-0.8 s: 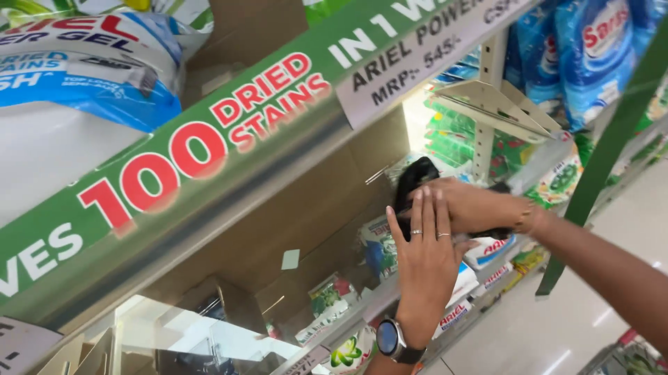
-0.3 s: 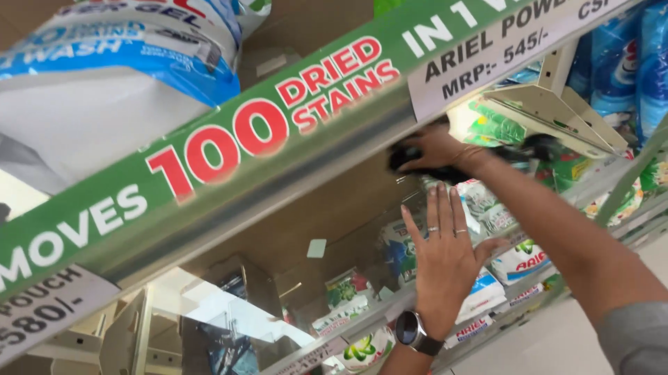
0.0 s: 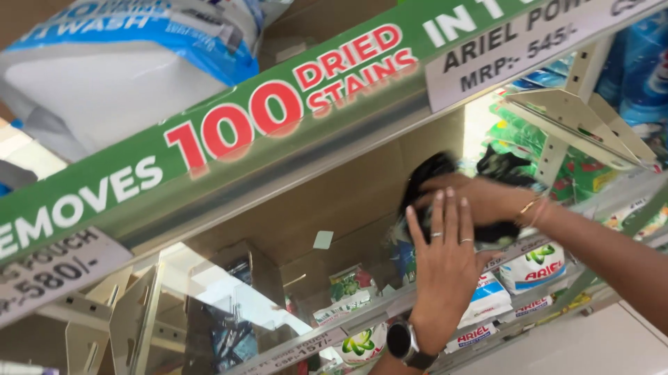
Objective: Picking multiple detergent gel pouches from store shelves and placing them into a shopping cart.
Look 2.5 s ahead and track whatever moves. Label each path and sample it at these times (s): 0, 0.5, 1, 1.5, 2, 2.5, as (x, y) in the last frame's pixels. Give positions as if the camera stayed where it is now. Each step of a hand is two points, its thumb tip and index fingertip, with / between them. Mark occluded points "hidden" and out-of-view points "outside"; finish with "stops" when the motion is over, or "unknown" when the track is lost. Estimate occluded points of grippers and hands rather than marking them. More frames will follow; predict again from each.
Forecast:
black patterned cloth: (444, 179) (466, 118) (320, 178) (386, 163) (251, 225) (284, 197)
left hand: (500, 251)/(457, 197) (493, 223)/(442, 192) (396, 224)/(368, 201) (309, 259)/(279, 244) (289, 265)/(267, 247) (206, 308)/(180, 292)
right hand: (443, 217)/(419, 198) (423, 102)/(424, 72) (309, 222)/(300, 196) (356, 187)/(350, 156) (229, 268)/(224, 245) (256, 223)/(260, 197)

